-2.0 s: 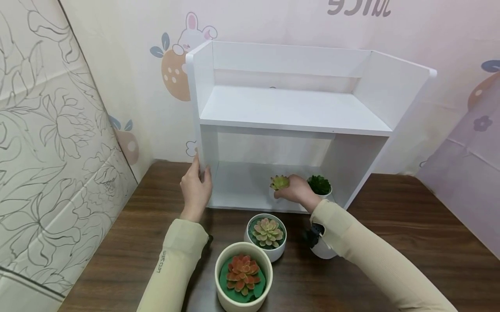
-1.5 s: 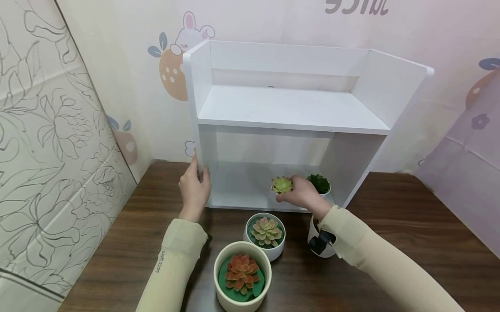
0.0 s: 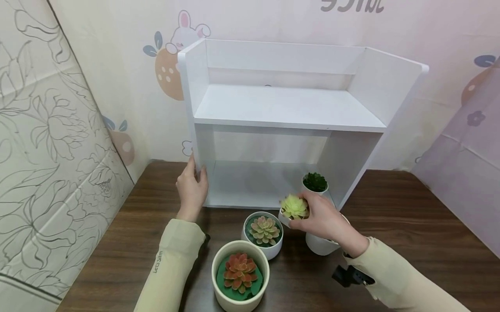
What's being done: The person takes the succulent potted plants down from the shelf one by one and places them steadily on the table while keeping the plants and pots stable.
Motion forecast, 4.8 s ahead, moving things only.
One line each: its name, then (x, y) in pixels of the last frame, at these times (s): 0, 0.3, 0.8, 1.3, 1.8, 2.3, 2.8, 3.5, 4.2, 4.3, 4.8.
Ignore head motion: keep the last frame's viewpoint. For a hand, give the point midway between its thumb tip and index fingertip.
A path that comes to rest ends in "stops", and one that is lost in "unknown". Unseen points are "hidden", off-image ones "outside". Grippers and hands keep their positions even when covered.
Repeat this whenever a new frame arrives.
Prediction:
yellow-green succulent in small white pot: (293, 211) (296, 216) (297, 229) (298, 244) (295, 256) (293, 261) stops
right hand: (300, 214) (303, 220) (304, 232) (305, 248) (302, 260) (302, 265) (302, 267) (303, 269) (299, 267) (299, 267) (301, 258)

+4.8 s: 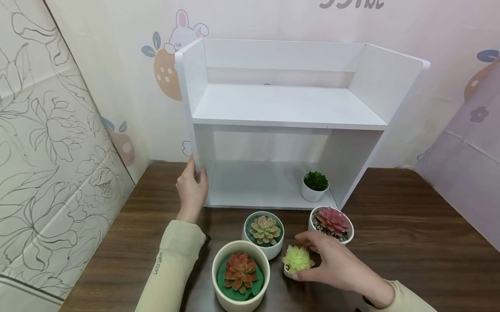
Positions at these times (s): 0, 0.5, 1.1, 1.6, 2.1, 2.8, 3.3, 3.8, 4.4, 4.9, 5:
right hand: (302, 258) (310, 238) (323, 214) (332, 199) (337, 193) (334, 186) (331, 187) (326, 184) stops

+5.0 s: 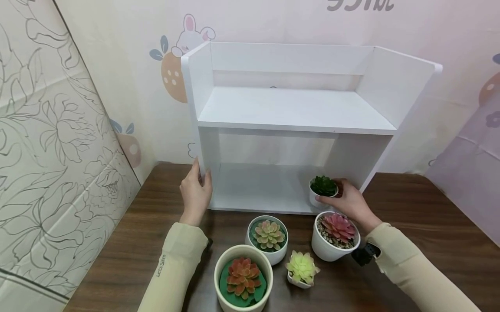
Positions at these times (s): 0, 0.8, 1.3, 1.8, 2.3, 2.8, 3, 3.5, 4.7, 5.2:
dark green succulent in round white pot: (323, 191) (328, 190) (326, 191) (324, 194) (328, 204) (333, 219) (337, 226) (348, 241) (358, 275) (356, 277)
right hand: (334, 189) (342, 189) (339, 189) (337, 193) (339, 204) (344, 219) (348, 226) (360, 243) (371, 277) (367, 281)

